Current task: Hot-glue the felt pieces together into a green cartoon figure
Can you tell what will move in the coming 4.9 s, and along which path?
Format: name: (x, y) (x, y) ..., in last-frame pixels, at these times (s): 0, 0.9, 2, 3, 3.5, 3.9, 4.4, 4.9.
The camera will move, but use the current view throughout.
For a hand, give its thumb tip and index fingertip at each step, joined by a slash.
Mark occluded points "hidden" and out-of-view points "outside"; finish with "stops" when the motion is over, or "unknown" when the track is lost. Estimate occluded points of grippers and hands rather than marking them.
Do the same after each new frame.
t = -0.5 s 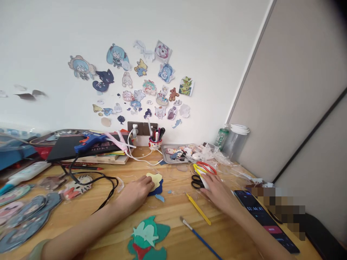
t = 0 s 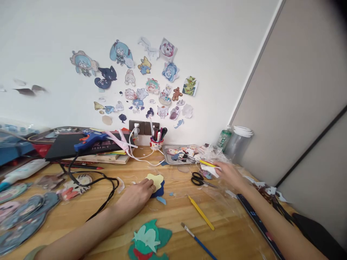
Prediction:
yellow and navy felt piece: (156, 184) (156, 185) (156, 184) (156, 185) (155, 184) (154, 184) (148, 179) (143, 181)
white paper piece: (210, 170) (208, 168) (222, 179) stops
blue paintbrush: (200, 242) (200, 242) (200, 242) (200, 242) (200, 242) (200, 242) (200, 242) (190, 234)
left hand: (148, 191)/(154, 194) (147, 193)/(155, 193) (148, 193)/(155, 192) (147, 194)/(155, 192) (149, 192)/(156, 193) (149, 192)/(155, 194) (143, 186)/(150, 186) (141, 222)/(142, 231)
right hand: (213, 169)/(212, 164) (208, 168)/(211, 164) (193, 173)/(194, 167) (198, 176)/(199, 170) (204, 173)/(205, 168) (198, 167)/(200, 164) (170, 162)/(171, 157) (189, 236)/(189, 237)

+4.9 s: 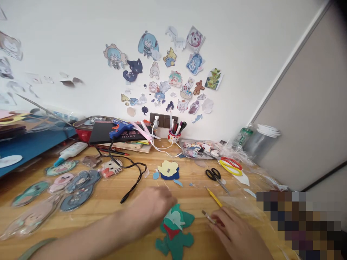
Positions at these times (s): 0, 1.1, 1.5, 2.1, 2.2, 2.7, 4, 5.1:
green felt cartoon figure: (176, 230) (187, 229) (181, 210) (176, 202) (177, 202) (175, 200) (167, 215) (163, 181)
yellow craft knife: (215, 199) (215, 199) hidden hidden hidden hidden hidden (192, 174)
blue paintbrush: (213, 222) (234, 201) (234, 201) (234, 201) (234, 201) (234, 201) (234, 201) hidden
left hand: (171, 204)/(171, 211) (177, 228)/(180, 204) (183, 213)/(181, 212) (178, 201)/(177, 197) (178, 202)/(178, 197) (175, 202)/(176, 199) (179, 203)/(172, 203) (170, 183)/(172, 179)
right hand: (212, 223)/(211, 224) (180, 204)/(182, 203) (185, 181)/(180, 185) (185, 169)/(185, 178) (191, 163)/(190, 173) (179, 177)/(176, 176) (204, 164)/(199, 177) (177, 180)/(181, 177)

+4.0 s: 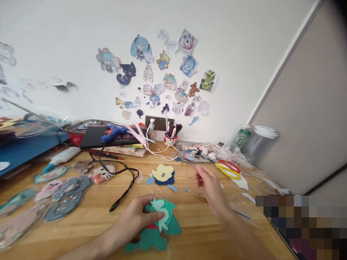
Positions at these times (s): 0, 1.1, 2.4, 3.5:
green felt cartoon figure: (156, 225) (147, 188) (144, 184) (148, 194)
yellow craft knife: hidden (181, 180) (181, 179) (169, 182)
left hand: (169, 212)/(163, 211) (158, 191)/(161, 185) (146, 186)/(155, 179) (158, 192)/(160, 193)
right hand: (197, 168)/(193, 182) (165, 187)/(171, 184) (173, 189)/(166, 181) (170, 181)/(164, 189)

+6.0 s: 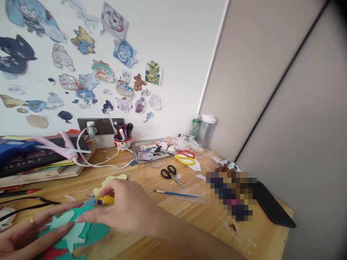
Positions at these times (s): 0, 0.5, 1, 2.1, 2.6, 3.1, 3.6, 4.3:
green felt cartoon figure: (70, 233) (121, 232) (140, 213) (140, 215) (139, 215) (136, 212) (136, 207) (132, 205)
yellow craft knife: (106, 200) (143, 193) (165, 181) (153, 200) (161, 187) (149, 202) (150, 201) (147, 224)
right hand: (72, 224)/(97, 197) (128, 203)/(142, 208) (162, 181)/(160, 183) (155, 197)/(153, 204) (161, 189)/(161, 193) (151, 205)/(148, 202) (149, 204)/(147, 199) (134, 208)/(141, 213)

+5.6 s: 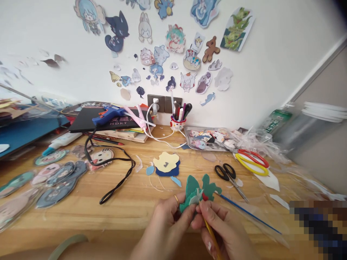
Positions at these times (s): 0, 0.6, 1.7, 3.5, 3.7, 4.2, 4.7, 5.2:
green felt cartoon figure: (198, 194) (201, 196) (208, 218) (192, 198) (193, 200) (193, 200) (194, 201) (195, 202)
yellow craft knife: (210, 233) (210, 231) (235, 196) hidden hidden hidden hidden hidden
left hand: (200, 203)/(200, 217) (200, 206)/(196, 225) (201, 209)/(199, 202) (195, 205)/(193, 203) (195, 208)/(194, 205) (198, 208)/(196, 201) (198, 210)/(196, 203) (197, 209)/(197, 205)
right hand: (200, 201)/(196, 217) (199, 203)/(200, 221) (233, 199)/(229, 199) (209, 224)/(197, 205) (208, 225)/(198, 207) (206, 221)/(199, 204) (204, 219)/(199, 205) (204, 217)/(199, 204)

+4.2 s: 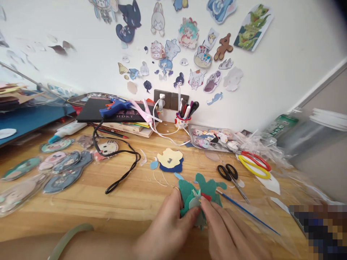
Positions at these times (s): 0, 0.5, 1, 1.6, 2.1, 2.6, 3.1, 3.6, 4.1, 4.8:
green felt cartoon figure: (199, 196) (199, 198) (200, 199) (207, 208) (204, 200) (201, 193) (193, 183) (191, 179) (192, 181) (193, 185)
yellow craft knife: hidden hidden hidden (238, 205) (249, 207) (248, 206) (215, 201) (217, 207) hidden hidden
left hand: (204, 205)/(201, 198) (204, 207)/(201, 199) (202, 205)/(202, 201) (207, 209)/(209, 202) (200, 196)/(200, 197) (196, 186)/(197, 189) (194, 184)/(191, 183) (191, 179)/(190, 175) (193, 183)/(190, 177) (194, 185)/(189, 178)
right hand: (211, 217)/(204, 201) (209, 215)/(204, 202) (208, 213)/(203, 201) (232, 204)/(225, 194) (237, 198)/(233, 188) (234, 202)/(228, 188) (221, 211)/(212, 200) (223, 209)/(212, 206) (224, 208)/(208, 196) (224, 215)/(206, 202)

